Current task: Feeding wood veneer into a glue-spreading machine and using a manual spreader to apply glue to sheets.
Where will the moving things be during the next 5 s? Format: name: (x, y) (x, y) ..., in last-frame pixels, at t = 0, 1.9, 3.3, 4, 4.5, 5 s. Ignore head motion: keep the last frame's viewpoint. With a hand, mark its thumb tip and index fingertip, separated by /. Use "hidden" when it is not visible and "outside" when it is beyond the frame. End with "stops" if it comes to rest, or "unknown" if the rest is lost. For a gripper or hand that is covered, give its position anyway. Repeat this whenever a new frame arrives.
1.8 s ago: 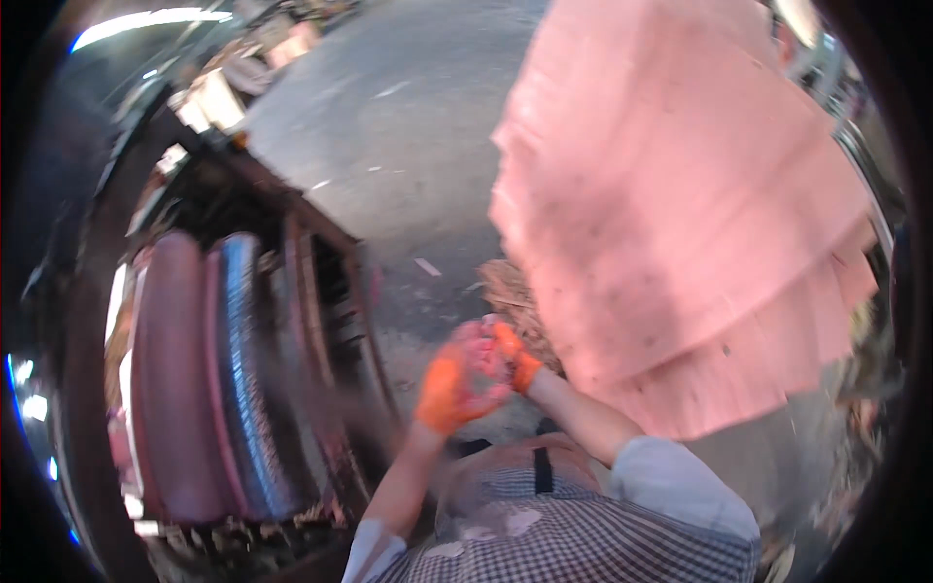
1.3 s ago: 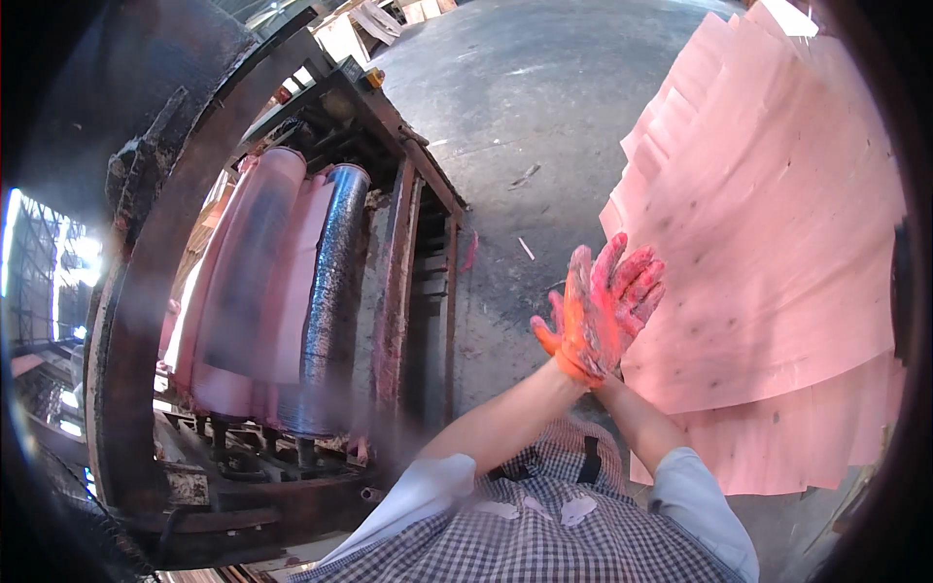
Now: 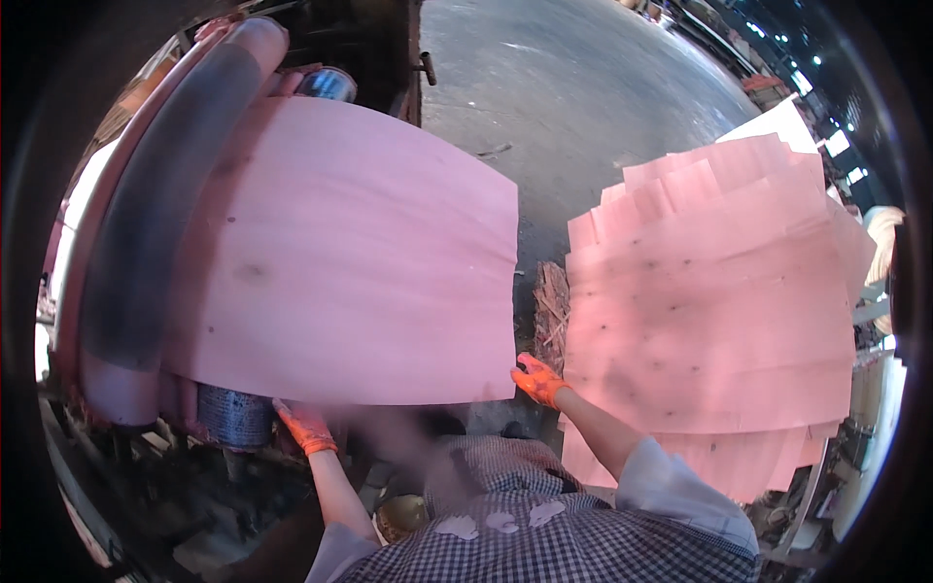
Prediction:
pink veneer sheet: (357, 255) (719, 330) hidden hidden hidden hidden
pink veneer sheet: hidden (376, 281) (741, 341) (715, 314) stops
pink veneer sheet: hidden hidden (426, 267) (426, 267) (348, 275) (479, 198)
left hand: (278, 405)/(283, 390) (311, 409)/(304, 404) (725, 419)/(731, 385) (324, 430)/(312, 420) (292, 408)/(291, 400) (517, 320)/(504, 323)
right hand: (514, 375)/(524, 358) (563, 377)/(567, 375) (639, 424)/(641, 419) (557, 361)/(557, 369) (522, 378)/(532, 368) (518, 386)/(541, 354)

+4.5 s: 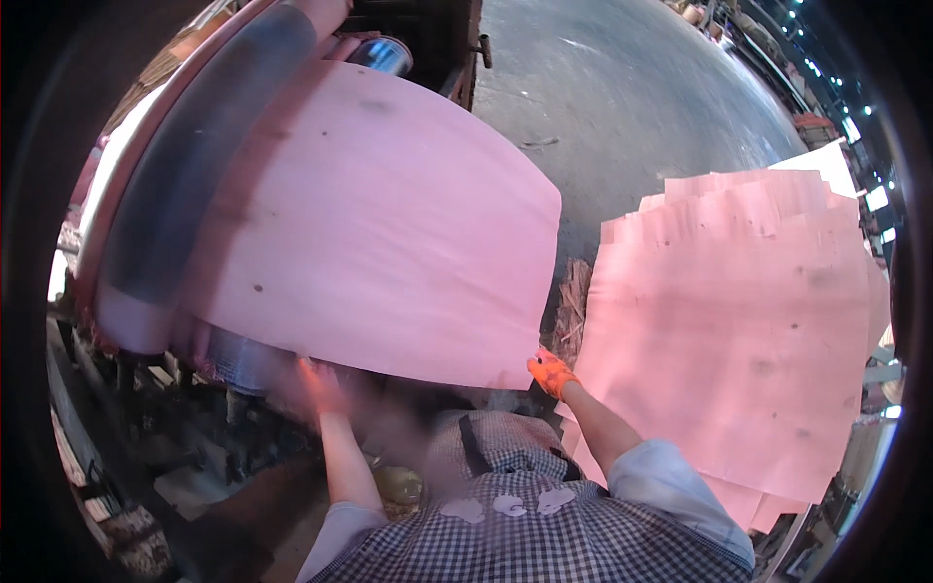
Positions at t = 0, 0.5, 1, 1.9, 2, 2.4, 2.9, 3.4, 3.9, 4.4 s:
pink veneer sheet: (379, 233) (517, 179) (829, 440) (766, 339) (766, 339) (766, 339) (766, 339) (766, 339) hidden hidden
pink veneer sheet: hidden hidden (670, 247) (402, 237) (409, 231) (436, 221) (706, 207) (734, 370) (732, 343) (732, 343)
pink veneer sheet: hidden hidden hidden hidden hidden hidden (474, 243) (474, 243) (474, 243) (403, 233)
left hand: (301, 357)/(301, 350) (536, 304)/(522, 305) (721, 421)/(741, 394) (329, 368)/(326, 361) (324, 358)/(322, 349) (360, 340)/(376, 325) (726, 359)/(725, 332) (683, 395)/(693, 363) (320, 362)/(311, 349) (308, 343)/(317, 332)
right hand: (530, 364)/(541, 356) (525, 371)/(552, 343) (848, 436)/(859, 446) (547, 366)/(549, 357) (544, 365)/(548, 354) (515, 388)/(531, 362) (547, 360)/(553, 347) (629, 437)/(626, 444) (569, 369)/(571, 369) (513, 373)/(521, 357)

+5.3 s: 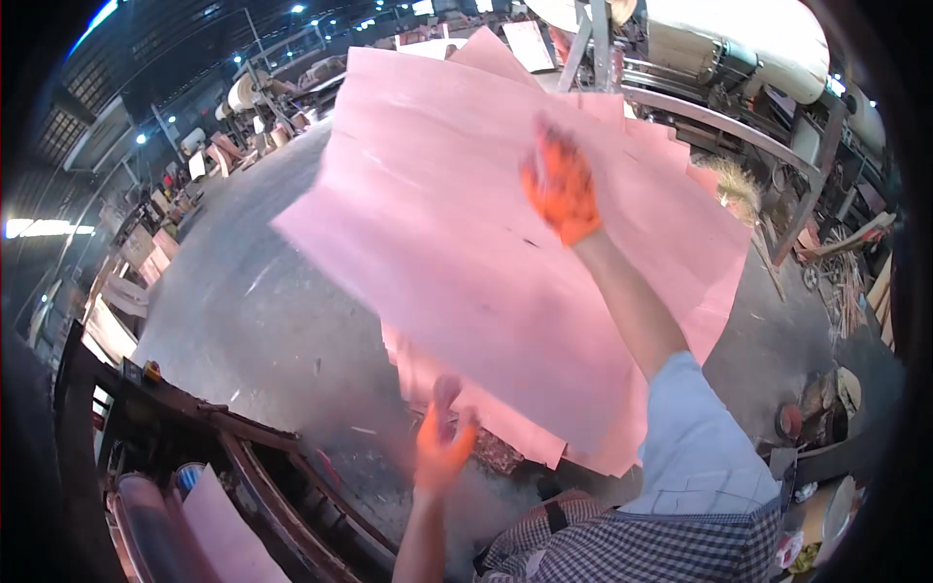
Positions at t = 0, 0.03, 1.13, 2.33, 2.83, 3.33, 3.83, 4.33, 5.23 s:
pink veneer sheet: (226, 532) (226, 532) (270, 568) (561, 282) (529, 254) (529, 254) (529, 254) hidden hidden
pink veneer sheet: hidden hidden hidden (273, 558) (273, 558) (287, 566) (267, 470) (503, 245) (503, 245)
pink veneer sheet: hidden hidden hidden hidden hidden hidden hidden (230, 525) outside
left hand: (472, 411)/(449, 375) (452, 425)/(430, 395) outside (435, 459)/(407, 434) outside outside (346, 481)/(347, 478) (512, 383)/(483, 336) outside
right hand: (539, 161)/(548, 128) (528, 189)/(532, 157) (450, 514)/(443, 492) (576, 404)/(577, 407) (486, 444)/(493, 437) (429, 521)/(427, 497) (446, 499)/(445, 470) (572, 175)/(587, 139) (437, 496)/(436, 479)

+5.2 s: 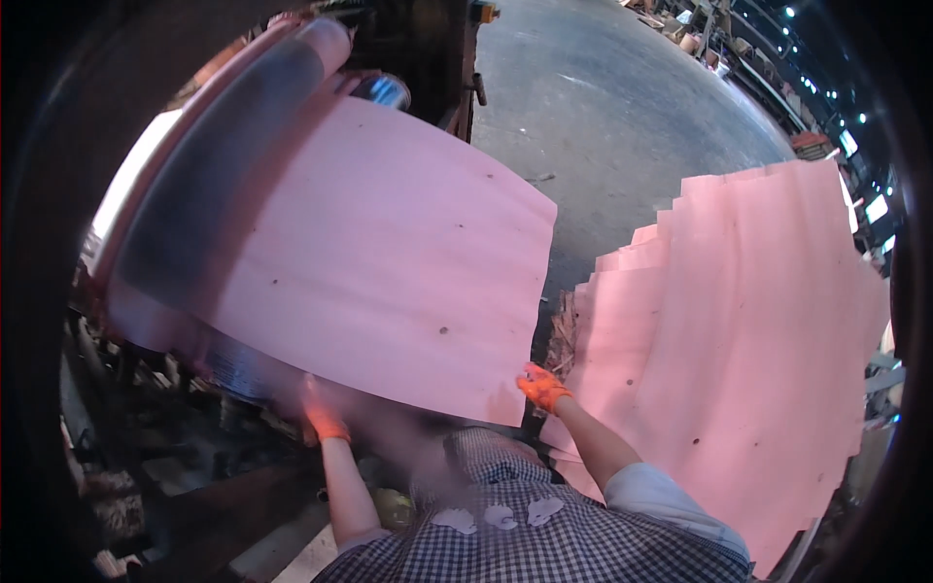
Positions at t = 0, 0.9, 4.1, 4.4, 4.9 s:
pink veneer sheet: (391, 262) (737, 242) hidden hidden hidden
pink veneer sheet: hidden hidden (430, 252) (401, 228) (506, 251)
left hand: (321, 366)/(322, 360) (692, 373)/(695, 342) (315, 335)/(300, 319) (295, 347)/(311, 340) (449, 339)/(444, 327)
right hand: (529, 382)/(538, 371) (554, 390)/(558, 391) (540, 409)/(543, 403) (526, 394)/(536, 381) (494, 409)/(515, 393)

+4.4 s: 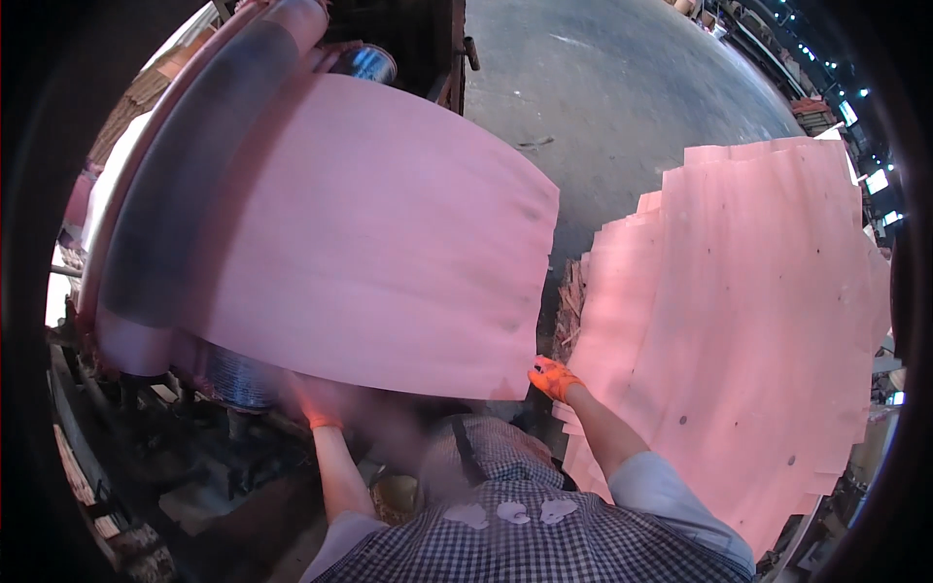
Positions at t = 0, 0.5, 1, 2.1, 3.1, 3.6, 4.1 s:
pink veneer sheet: (379, 240) (500, 256) (781, 347) (742, 370) (720, 340) stops
wooden-handled glue scraper: hidden hidden hidden hidden (307, 404) (338, 309) (372, 203)
left hand: (291, 369)/(305, 355) (446, 338)/(439, 324) (730, 451)/(750, 414) (505, 440)/(484, 412) (331, 437)/(329, 440) (347, 344)/(355, 347) (402, 255)/(418, 259)
right hand: (530, 375)/(538, 360) (500, 396)/(518, 375) (600, 411)/(605, 402) (652, 402)/(651, 404) (597, 386)/(597, 385) (467, 281)/(464, 289) (381, 240)/(381, 251)

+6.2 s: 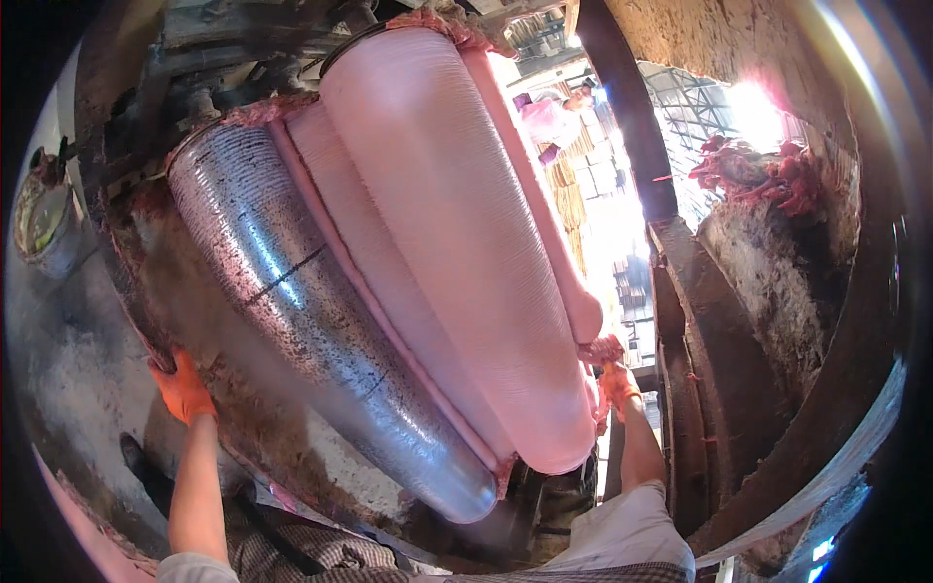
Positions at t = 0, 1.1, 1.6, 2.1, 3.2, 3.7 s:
wooden-handled glue scraper: (604, 357) (416, 348) (541, 443) (595, 363) (497, 187) (496, 451)
left hand: (184, 345)/(161, 355) (158, 365)/(137, 371) (152, 364)/(131, 373) (151, 370)/(133, 376) (143, 375)/(121, 378) (144, 380)/(126, 383)
right hand: (609, 370)/(608, 365) (439, 388)/(446, 381) (526, 476)/(528, 468) (597, 395)/(598, 389) (466, 240)/(469, 236) (489, 488)/(498, 478)

